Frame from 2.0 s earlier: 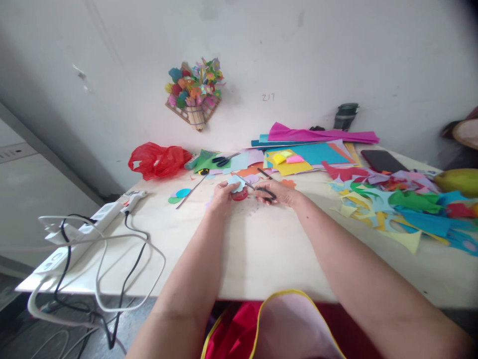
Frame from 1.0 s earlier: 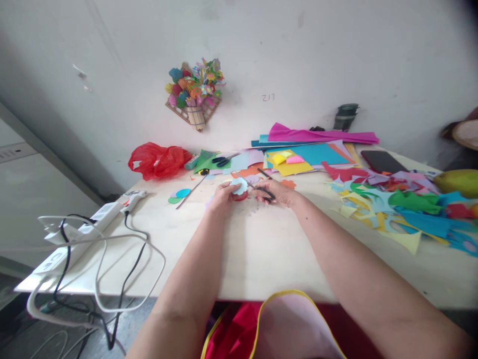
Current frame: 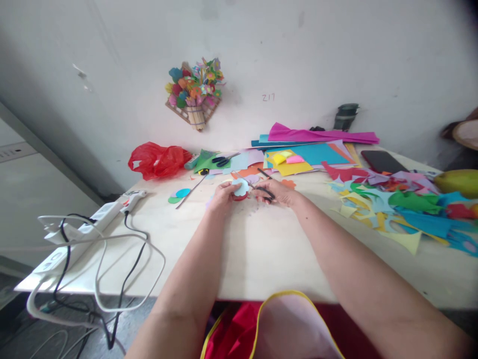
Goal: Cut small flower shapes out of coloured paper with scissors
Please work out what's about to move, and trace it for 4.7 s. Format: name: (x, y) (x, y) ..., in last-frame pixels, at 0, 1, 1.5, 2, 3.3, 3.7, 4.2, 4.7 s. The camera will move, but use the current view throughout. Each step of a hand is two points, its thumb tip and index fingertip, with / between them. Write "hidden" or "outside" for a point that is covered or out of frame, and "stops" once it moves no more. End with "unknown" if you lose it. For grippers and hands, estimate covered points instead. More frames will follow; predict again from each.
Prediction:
left hand: (242, 184)/(237, 187) (243, 184)/(237, 187) (242, 183)/(237, 183) (242, 184)/(237, 185) (248, 187)/(245, 189) stops
right hand: (247, 194)/(256, 196) (246, 195)/(255, 197) (246, 195)/(256, 198) (248, 194)/(259, 197) (252, 202)/(258, 198) stops

